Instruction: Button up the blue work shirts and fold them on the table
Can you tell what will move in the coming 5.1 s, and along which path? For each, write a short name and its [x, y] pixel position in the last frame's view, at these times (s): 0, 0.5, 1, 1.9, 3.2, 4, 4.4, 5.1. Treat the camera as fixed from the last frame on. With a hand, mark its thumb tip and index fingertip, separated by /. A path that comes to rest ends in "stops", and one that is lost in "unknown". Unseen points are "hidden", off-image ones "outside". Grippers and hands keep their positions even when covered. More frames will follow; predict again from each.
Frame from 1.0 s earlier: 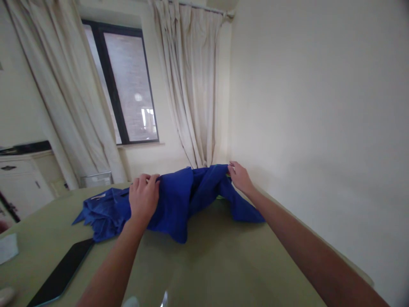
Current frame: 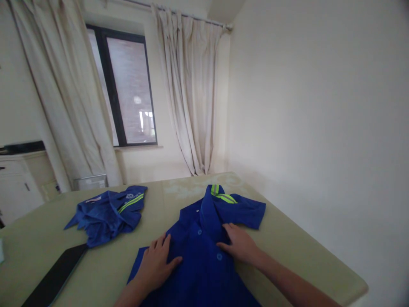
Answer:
blue work shirt with neon stripes: [201, 252] [204, 244] [192, 244] [188, 258] [195, 232] [194, 223] [194, 226] [187, 234]
left hand: [181, 252]/[173, 236] [164, 222]/[164, 222] [172, 231]/[170, 215] [150, 266]/[150, 245] [183, 224]/[180, 211] [197, 238]/[194, 221] [193, 251]/[194, 229] [184, 261]/[190, 239]
right hand: [218, 243]/[221, 229] [252, 201]/[247, 201] [266, 248]/[262, 258] [186, 216]/[184, 205] [239, 226]/[237, 217] [245, 221]/[251, 232] [266, 239]/[270, 246] [195, 228]/[192, 211]

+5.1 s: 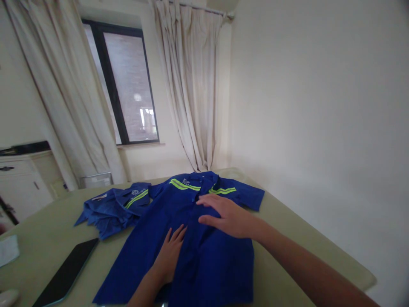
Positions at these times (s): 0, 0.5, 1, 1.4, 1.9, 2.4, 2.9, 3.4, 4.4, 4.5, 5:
blue work shirt with neon stripes: [193, 229] [190, 224] [193, 224] [194, 222] [201, 216] [198, 206] stops
left hand: [191, 253]/[196, 233] [185, 235]/[190, 223] [188, 239]/[197, 230] [188, 240]/[198, 234] [207, 253]/[210, 229] [196, 224]/[200, 219] [202, 239]/[204, 234] [195, 226]/[198, 232] [202, 244]/[207, 242] [201, 243]/[205, 242] [193, 242]/[204, 236]
right hand: [202, 223]/[198, 206] [242, 234]/[244, 240] [254, 201]/[256, 205] [230, 200]/[231, 194] [222, 193]/[220, 189] [207, 207]/[208, 202] [211, 223]/[214, 226] [212, 214]/[211, 208] [212, 222]/[202, 218] [212, 224]/[201, 220] [209, 228]/[199, 225]

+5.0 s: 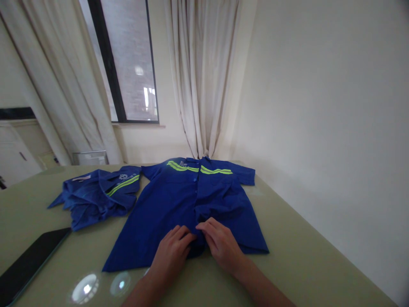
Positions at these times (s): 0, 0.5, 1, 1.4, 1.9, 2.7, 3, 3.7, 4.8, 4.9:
left hand: [183, 244]/[198, 238] [190, 240]/[196, 240] [190, 245]/[196, 244] [192, 246]/[197, 244] [193, 245]/[199, 244] [188, 238]/[195, 234] [195, 237]/[196, 235] [195, 239]/[196, 237] stops
right hand: [205, 232]/[193, 227] [202, 230]/[197, 229] [204, 230]/[201, 229] [201, 235]/[199, 236] [200, 235]/[198, 236] [204, 241]/[194, 232] [202, 235]/[192, 232] [200, 236]/[193, 233] [201, 240]/[197, 239] [202, 239]/[197, 238]

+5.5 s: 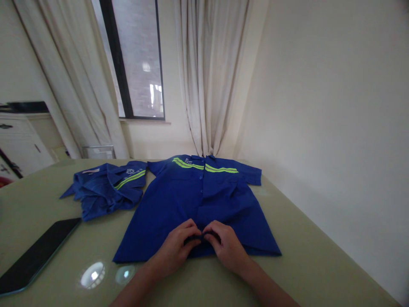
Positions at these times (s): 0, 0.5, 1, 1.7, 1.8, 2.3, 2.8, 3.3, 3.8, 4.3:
left hand: [200, 239]/[203, 242] [197, 243]/[199, 243] [199, 240]/[200, 242] [202, 238]/[202, 236] [201, 234]/[202, 237] [202, 234]/[202, 236] [204, 237]/[202, 236] [204, 236]/[202, 238] [202, 237]/[202, 235] [196, 233]/[198, 234]
right hand: [206, 235]/[202, 236] [206, 233]/[203, 237] [206, 232]/[205, 237] [205, 229]/[206, 232] [204, 233]/[205, 229] [206, 234]/[205, 230] [209, 234]/[204, 229] [205, 234]/[202, 227] [203, 232]/[204, 228] [202, 231]/[206, 230]

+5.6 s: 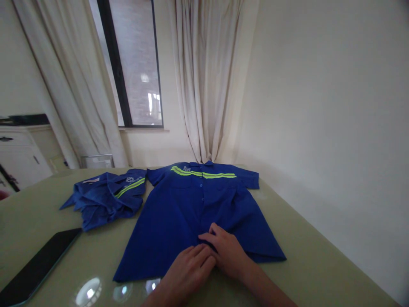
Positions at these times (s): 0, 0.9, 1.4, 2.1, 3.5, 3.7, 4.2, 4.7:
left hand: [211, 265]/[214, 267] [211, 269]/[211, 273] [203, 247]/[206, 243] [208, 241]/[210, 252] [206, 240]/[205, 231] [206, 237]/[205, 231] [214, 231]/[215, 235] [211, 235]/[211, 226]
right hand: [205, 246]/[198, 238] [214, 240]/[211, 233] [217, 240]/[208, 228] [210, 232]/[207, 231] [217, 239]/[207, 235] [214, 240]/[206, 236] [218, 235]/[214, 231] [222, 231]/[213, 228]

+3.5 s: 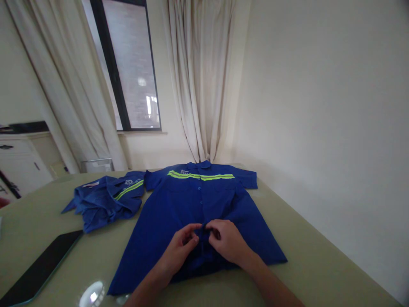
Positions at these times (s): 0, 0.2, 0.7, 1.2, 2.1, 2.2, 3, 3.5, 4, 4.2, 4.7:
left hand: [201, 236]/[202, 229] [202, 234]/[202, 229] [210, 228]/[211, 232] [207, 232]/[207, 224] [202, 236]/[206, 230] [200, 236]/[204, 235] [202, 230]/[206, 235] [203, 230]/[207, 233] [201, 230]/[205, 231] [200, 230]/[205, 230] [205, 228]/[207, 231]
right hand: [213, 236]/[204, 233] [210, 236]/[202, 233] [215, 232]/[210, 229] [218, 228]/[209, 225] [211, 232]/[215, 234] [210, 234]/[214, 235] [210, 228]/[213, 233] [208, 225]/[211, 233] [207, 226]/[207, 232] [207, 229]/[206, 231] [209, 232]/[209, 232]

